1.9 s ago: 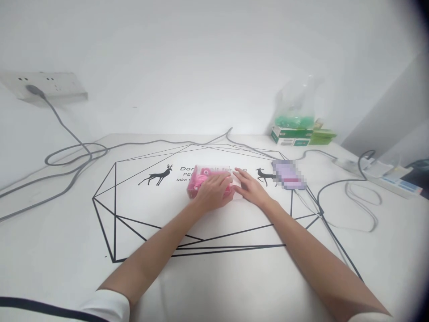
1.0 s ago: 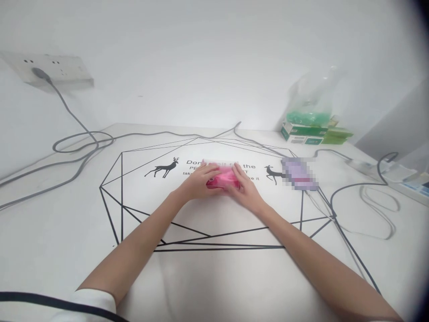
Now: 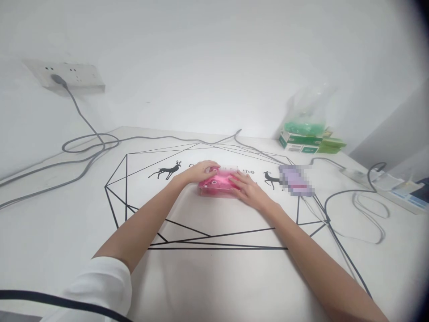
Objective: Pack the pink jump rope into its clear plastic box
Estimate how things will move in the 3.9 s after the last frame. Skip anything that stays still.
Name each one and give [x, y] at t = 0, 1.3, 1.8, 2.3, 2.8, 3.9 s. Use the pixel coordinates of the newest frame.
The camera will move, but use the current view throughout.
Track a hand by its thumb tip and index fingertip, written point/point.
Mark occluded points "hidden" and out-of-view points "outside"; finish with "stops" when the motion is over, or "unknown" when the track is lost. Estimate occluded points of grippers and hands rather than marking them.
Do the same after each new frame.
clear plastic box: [219, 182] [225, 183] [228, 179] stops
pink jump rope: [219, 182] [226, 182] [228, 178] stops
left hand: [219, 172]/[221, 169] [224, 197]/[220, 181] [227, 193]/[223, 179] [224, 191]/[223, 178] [215, 185]/[216, 174] [206, 188]/[208, 180]
right hand: [232, 190]/[227, 180] [229, 198]/[233, 183] [238, 194]/[238, 178] [242, 192]/[239, 179] [250, 189]/[248, 179] [251, 193]/[249, 185]

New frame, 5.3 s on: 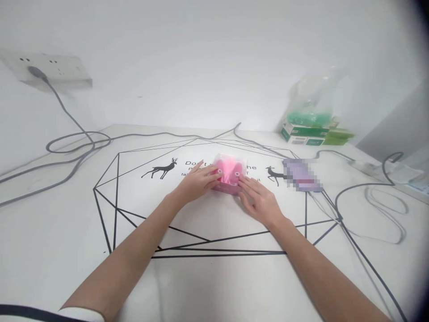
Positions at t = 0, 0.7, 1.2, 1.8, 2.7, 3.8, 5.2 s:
clear plastic box: [229, 175] [226, 176] [223, 176] [222, 177] [220, 187] stops
pink jump rope: [229, 174] [227, 175] [225, 176] [227, 175] [225, 187] stops
left hand: [217, 181]/[223, 177] [237, 189]/[236, 177] unknown
right hand: [241, 194]/[236, 182] [247, 192]/[238, 179] [246, 190]/[240, 179] [246, 187]/[243, 175] [250, 189]/[244, 184] [244, 186]/[234, 175] [237, 209]/[238, 173]

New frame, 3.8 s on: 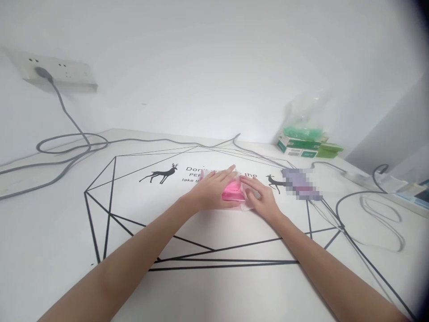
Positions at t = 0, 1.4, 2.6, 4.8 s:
left hand: [242, 207]/[238, 174] [251, 220]/[244, 177] [242, 218]/[243, 177] [263, 233]/[269, 224]
right hand: [248, 192]/[238, 180] [242, 216]/[242, 179] [245, 185]/[237, 165] [238, 200]/[230, 183]

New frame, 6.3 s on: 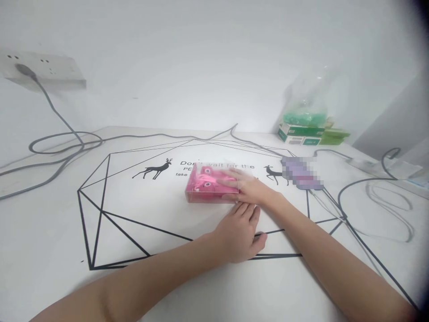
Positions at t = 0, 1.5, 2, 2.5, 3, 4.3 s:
pink jump rope: [217, 183] [223, 183] [225, 182] [226, 182] [224, 182] [234, 183]
right hand: [225, 197]/[217, 182] [232, 197]/[219, 180] [234, 197]/[222, 184] [235, 195]/[226, 179] [230, 199]/[223, 176] [240, 196]/[234, 182]

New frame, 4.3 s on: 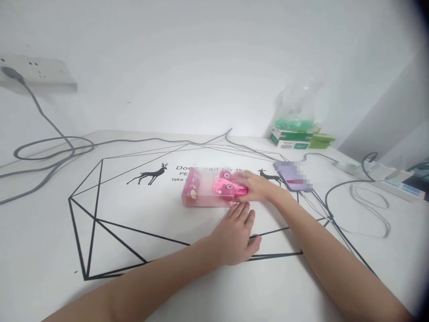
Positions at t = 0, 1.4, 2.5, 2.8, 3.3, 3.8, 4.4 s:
pink jump rope: [229, 187] [253, 164] [224, 161] [223, 163] [228, 168] [223, 168] [224, 166]
left hand: [259, 239]/[255, 214] [271, 233]/[274, 215] [219, 159]/[208, 138] [221, 162]/[211, 136] [227, 165]/[216, 141] [225, 159]/[210, 143] [223, 159]/[211, 140]
right hand: [235, 200]/[229, 186] [257, 182]/[259, 168] [239, 166]/[243, 155] [232, 173]/[229, 171] [227, 185]/[224, 174] [223, 185]/[222, 175] [234, 187]/[223, 178]

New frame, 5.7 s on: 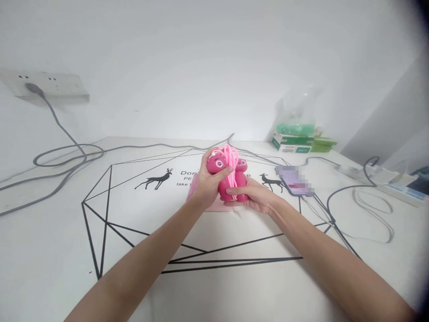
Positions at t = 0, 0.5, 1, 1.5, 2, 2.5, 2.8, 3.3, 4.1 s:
pink jump rope: [228, 174] [235, 168] [234, 168] [228, 169] [229, 167] [230, 168] [230, 169] [236, 167] [234, 170]
left hand: [232, 168]/[218, 149] [199, 144]/[216, 144] [222, 154]/[224, 149] [225, 159]/[217, 151] [222, 157]/[217, 149] [228, 162]/[220, 150] [230, 164]/[219, 152] [200, 145]/[213, 145] [229, 160]/[227, 151]
right hand: [227, 191]/[223, 179] [233, 182]/[231, 174] [231, 184]/[231, 174] [237, 188]/[230, 180] [246, 194]/[231, 183] [233, 187]/[229, 180] [227, 185]/[226, 177] [234, 180]/[234, 174] [234, 188]/[230, 179]

